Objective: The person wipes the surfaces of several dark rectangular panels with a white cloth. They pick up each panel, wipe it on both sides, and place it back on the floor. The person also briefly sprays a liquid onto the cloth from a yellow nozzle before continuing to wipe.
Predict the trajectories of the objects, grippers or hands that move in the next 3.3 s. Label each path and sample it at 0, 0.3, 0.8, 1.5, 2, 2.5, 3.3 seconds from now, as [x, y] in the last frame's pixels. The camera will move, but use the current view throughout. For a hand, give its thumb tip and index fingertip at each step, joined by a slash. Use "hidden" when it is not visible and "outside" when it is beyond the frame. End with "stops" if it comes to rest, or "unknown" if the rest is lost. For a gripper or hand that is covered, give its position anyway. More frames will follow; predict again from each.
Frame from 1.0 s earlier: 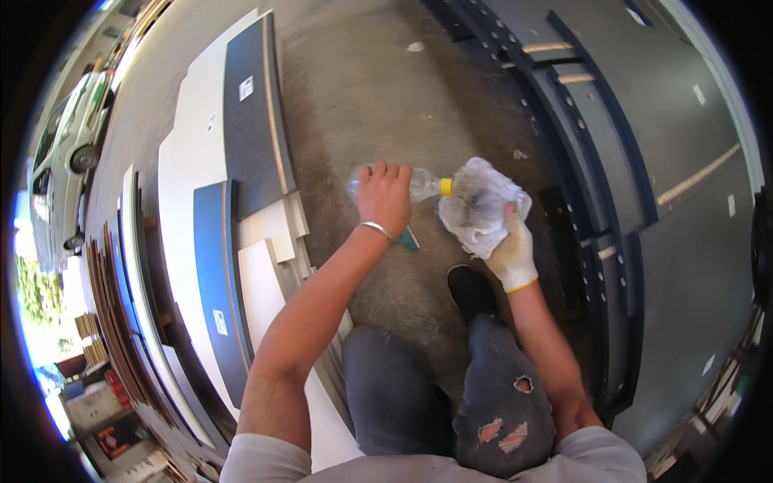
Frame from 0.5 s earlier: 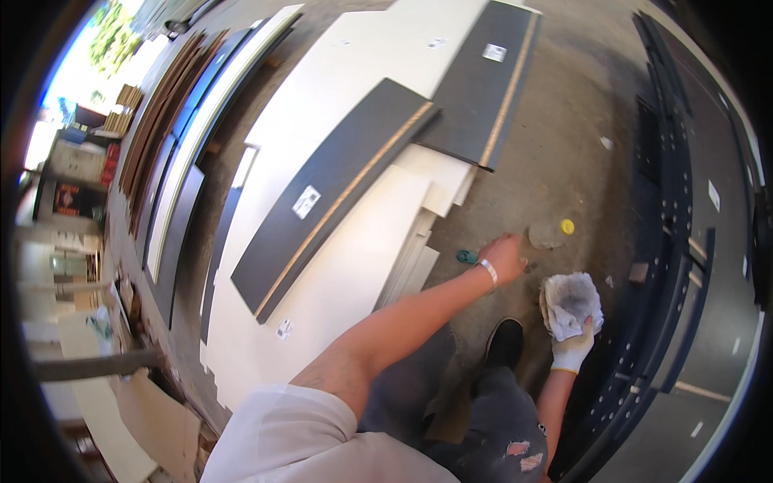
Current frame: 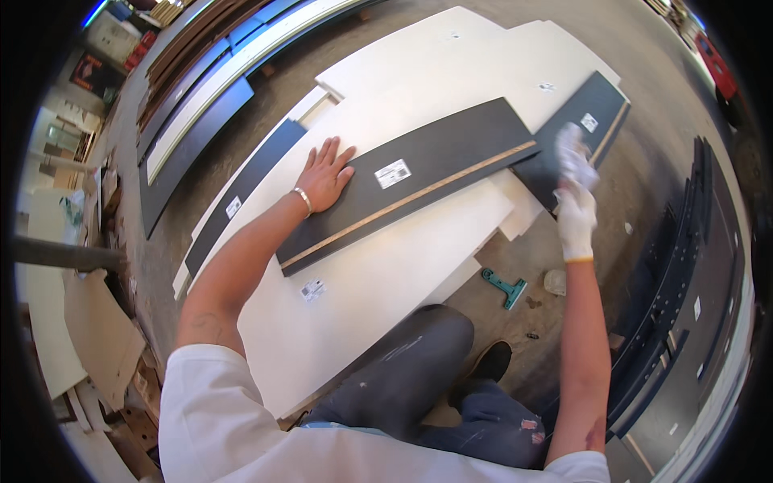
white cloth: [574, 157] [398, 221] [458, 187] [494, 164] [511, 109] [487, 105] [393, 151]
short dark grey grooved panel: [408, 181] [408, 181] [408, 181] [408, 181] [404, 189] [397, 193] [387, 196]
left hand: [350, 168]/[351, 147] [360, 168]/[366, 151] [364, 170]/[371, 154] [357, 172]/[364, 155] [350, 179]/[358, 160] [350, 179]/[352, 159] [385, 247]/[385, 215]
right hand: [559, 190]/[561, 176] [391, 255]/[379, 224] [455, 217]/[447, 203] [495, 176]/[496, 164] [496, 123]/[503, 111] [464, 125]/[463, 113] [392, 180]/[379, 172]

